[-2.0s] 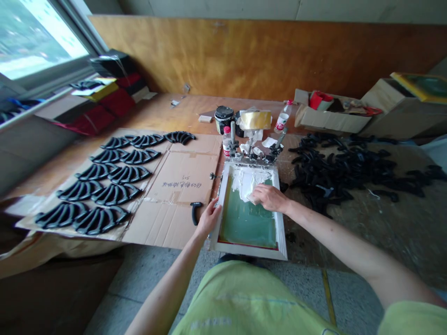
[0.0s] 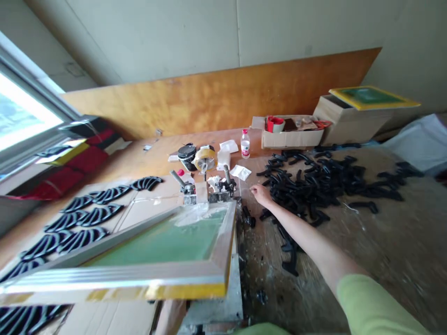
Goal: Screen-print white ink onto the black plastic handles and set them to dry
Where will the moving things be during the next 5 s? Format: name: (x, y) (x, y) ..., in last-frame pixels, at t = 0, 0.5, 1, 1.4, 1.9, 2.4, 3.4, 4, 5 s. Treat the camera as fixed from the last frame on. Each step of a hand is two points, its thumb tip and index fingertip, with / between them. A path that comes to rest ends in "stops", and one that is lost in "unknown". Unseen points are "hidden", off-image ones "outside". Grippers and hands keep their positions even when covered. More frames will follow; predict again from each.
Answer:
white wiping tissue: (241, 172) (240, 169) (255, 204) (191, 271) (199, 281) (196, 279) (239, 169) stops
black plastic handle: hidden hidden hidden (182, 291) (179, 295) (180, 293) hidden (238, 266) hidden
right hand: (254, 191)/(250, 191) (242, 169)/(242, 170) (255, 202)/(257, 199) (198, 277)/(186, 278) (198, 303)/(183, 298) (196, 294)/(184, 294) (256, 187)/(258, 182) (266, 225)/(264, 224) (289, 223)/(286, 218)

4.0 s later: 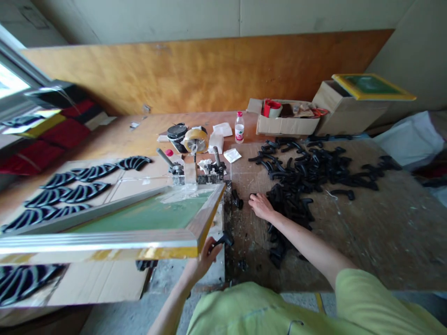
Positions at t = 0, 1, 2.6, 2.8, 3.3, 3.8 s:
screen-printing frame with green mesh: (143, 218) (143, 218) (147, 255) (153, 264) (169, 253) (172, 252)
small wooden squeegee: (190, 173) (190, 173) (190, 173) (190, 173) (191, 207) (180, 226)
left hand: (224, 243)/(223, 248) (146, 257)/(156, 250) (104, 230)/(131, 225) (142, 246)/(151, 228) (154, 243)/(160, 230) (154, 243)/(160, 231)
right hand: (252, 207)/(250, 206) (273, 206)/(271, 202) (225, 201)/(225, 200) (200, 193)/(195, 178) (197, 208)/(195, 208) (193, 225)/(187, 227)

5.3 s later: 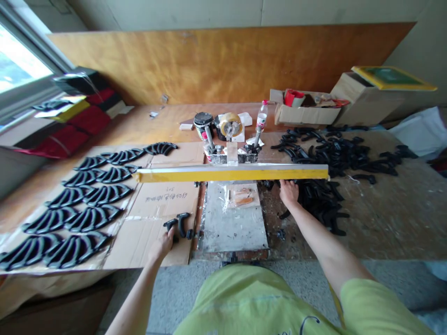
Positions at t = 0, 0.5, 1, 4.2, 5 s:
screen-printing frame with green mesh: (233, 172) (233, 172) (233, 211) (233, 208) (236, 213)
small wooden squeegee: (232, 153) (232, 153) (232, 153) (232, 153) (229, 188)
black plastic handle: hidden (242, 194) hidden (156, 236) (156, 236)
right hand: (283, 187)/(282, 183) (256, 194)/(249, 191) unknown

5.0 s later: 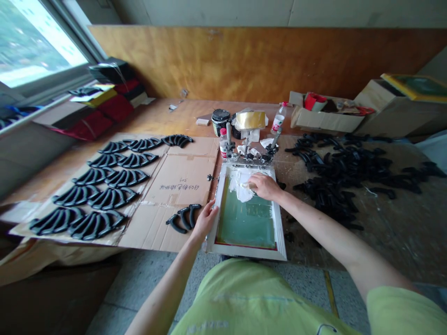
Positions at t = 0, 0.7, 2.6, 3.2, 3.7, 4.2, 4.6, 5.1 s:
screen-printing frame with green mesh: (249, 210) (258, 181) (248, 211) (248, 211) (248, 211) (267, 161) (280, 159) (280, 159)
small wooden squeegee: (251, 184) (250, 157) (250, 157) (252, 194) (249, 174) (250, 150) stops
black plastic handle: hidden hidden hidden hidden hidden (252, 192) (230, 204) (161, 239)
bunch of black plastic handles: hidden hidden hidden hidden hidden hidden (183, 221) (174, 224)
left hand: (218, 207)/(217, 201) (197, 164)/(212, 165) (209, 196)/(215, 193) (217, 209)/(215, 201) (217, 207)/(215, 199) (202, 159)/(214, 159) (222, 210)/(231, 212) (160, 237)/(167, 243)
right hand: (255, 190)/(251, 191) (282, 168)/(280, 167) (281, 178)/(277, 172) (254, 196)/(251, 198) (247, 182)/(242, 174) (266, 187)/(267, 181) (240, 208)/(237, 207) (188, 219)/(190, 215)

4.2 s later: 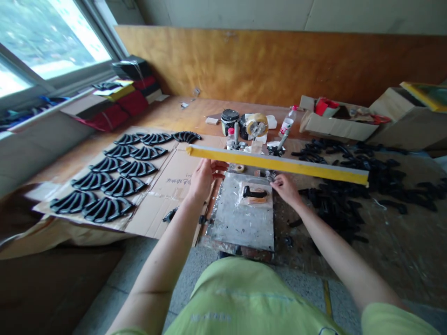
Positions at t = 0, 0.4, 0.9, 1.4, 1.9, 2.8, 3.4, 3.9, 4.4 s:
screen-printing frame with green mesh: (272, 163) (285, 162) stops
black plastic handle: (254, 193) (232, 201) (164, 229) hidden hidden hidden hidden hidden hidden
bunch of black plastic handles: hidden (186, 213) (177, 216) (174, 209) (174, 206) (183, 153) (175, 144) (178, 146) (178, 146)
left hand: (209, 155)/(220, 157) (224, 206)/(232, 209) (163, 227)/(169, 234) unknown
right hand: (269, 188)/(270, 183) (241, 207)/(238, 205) (190, 212)/(192, 209) (186, 212)/(189, 205) (187, 211)/(188, 205) (187, 165)/(192, 161) (181, 168)/(181, 161) unknown

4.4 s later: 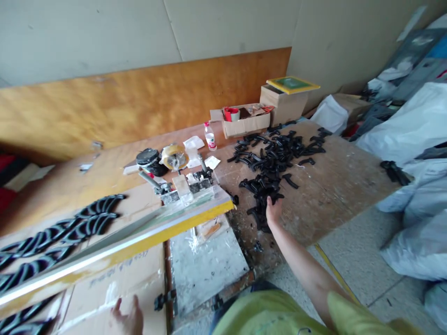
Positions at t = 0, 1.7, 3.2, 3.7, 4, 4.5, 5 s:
screen-printing frame with green mesh: (133, 240) (166, 264) (160, 256) (159, 227) (159, 227) (159, 227) (197, 252)
black plastic handle: (275, 197) hidden hidden (174, 259) (136, 285) (138, 303) (138, 303)
black plastic handle: hidden hidden hidden hidden (246, 216) (202, 224) hidden
right hand: (269, 197)/(274, 196) (220, 191)/(217, 187) (210, 183)/(208, 177) (197, 258)/(195, 254) (242, 220)/(242, 221) (209, 227)/(208, 228) (223, 206)/(219, 204)

